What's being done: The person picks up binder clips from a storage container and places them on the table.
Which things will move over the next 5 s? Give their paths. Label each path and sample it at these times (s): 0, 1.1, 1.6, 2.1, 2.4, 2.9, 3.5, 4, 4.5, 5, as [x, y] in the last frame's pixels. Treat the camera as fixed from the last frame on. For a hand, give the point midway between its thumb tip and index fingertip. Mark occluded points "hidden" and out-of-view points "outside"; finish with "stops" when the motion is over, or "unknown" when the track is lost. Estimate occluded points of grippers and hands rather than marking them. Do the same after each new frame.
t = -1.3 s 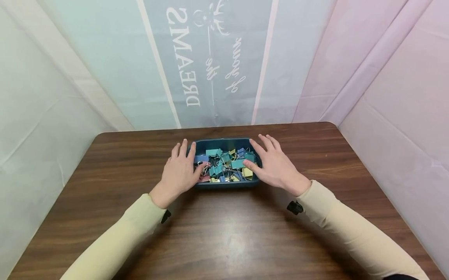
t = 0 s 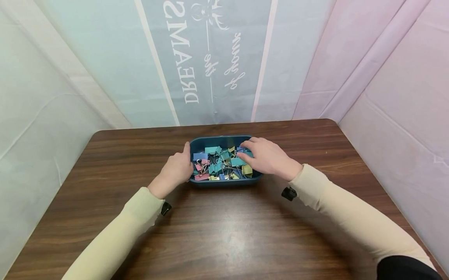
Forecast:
large blue binder clip: [201, 156] [201, 156] [198, 156] [197, 158] [197, 165] [198, 165] [198, 166] [196, 165] [195, 163] [200, 152]
right hand: [242, 152] [205, 156] [201, 159] [201, 162] [201, 165] [201, 165] [201, 165] [198, 167] [197, 166] [202, 154]

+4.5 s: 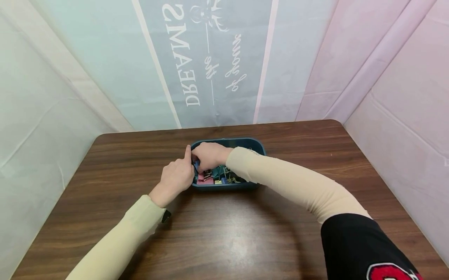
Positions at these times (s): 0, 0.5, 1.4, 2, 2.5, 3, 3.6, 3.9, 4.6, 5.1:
large blue binder clip: [196, 166] [201, 155] [232, 135] [266, 137] [284, 154] [284, 158] stops
right hand: [198, 169] [203, 157] [232, 136] [267, 137] [286, 151] [287, 155] [270, 144] [248, 146] [213, 164] [204, 172]

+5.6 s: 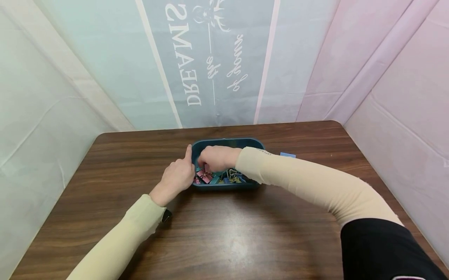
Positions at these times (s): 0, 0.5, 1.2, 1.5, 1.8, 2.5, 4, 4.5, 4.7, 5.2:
small pink binder clip: [207, 167] [206, 163] [233, 155] [262, 148] [279, 155] [287, 169] hidden hidden hidden hidden
right hand: [207, 172] [206, 169] [235, 159] [263, 152] [281, 157] [291, 170] [224, 148] [206, 174] stops

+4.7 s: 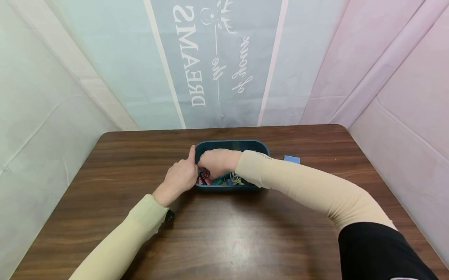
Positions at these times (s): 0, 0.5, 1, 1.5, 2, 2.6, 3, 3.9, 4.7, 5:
large pink binder clip: [207, 177] [209, 178] [208, 173] [218, 157] [251, 151] [288, 153] [293, 159] [290, 166] stops
right hand: [209, 180] [210, 178] [210, 175] [226, 157] [260, 149] [297, 151] [302, 157] [296, 151] [241, 139] [222, 147]

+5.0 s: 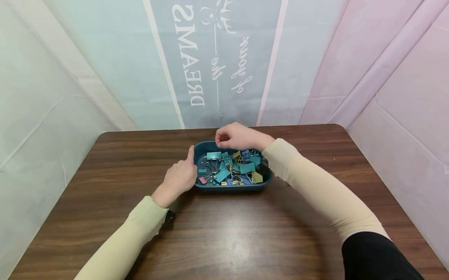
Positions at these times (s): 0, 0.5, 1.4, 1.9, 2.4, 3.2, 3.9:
small teal binder clip: [202, 171] [202, 171] [202, 171] [202, 172] [202, 171] [259, 158] [281, 172]
right hand: [221, 146] [205, 162] [203, 176] [204, 176] [206, 172] [262, 158] [284, 176]

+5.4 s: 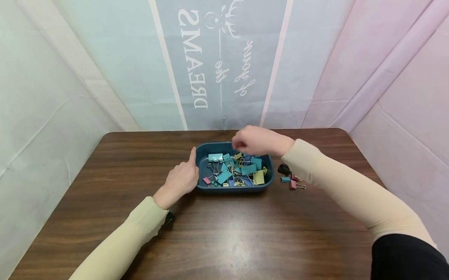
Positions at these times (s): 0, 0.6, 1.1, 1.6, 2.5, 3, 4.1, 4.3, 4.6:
large teal binder clip: [215, 157] [215, 157] [211, 159] [210, 162] [213, 155] [237, 151] [278, 155] stops
right hand: [239, 151] [215, 159] [211, 162] [210, 165] [215, 160] [237, 157] [279, 159] stops

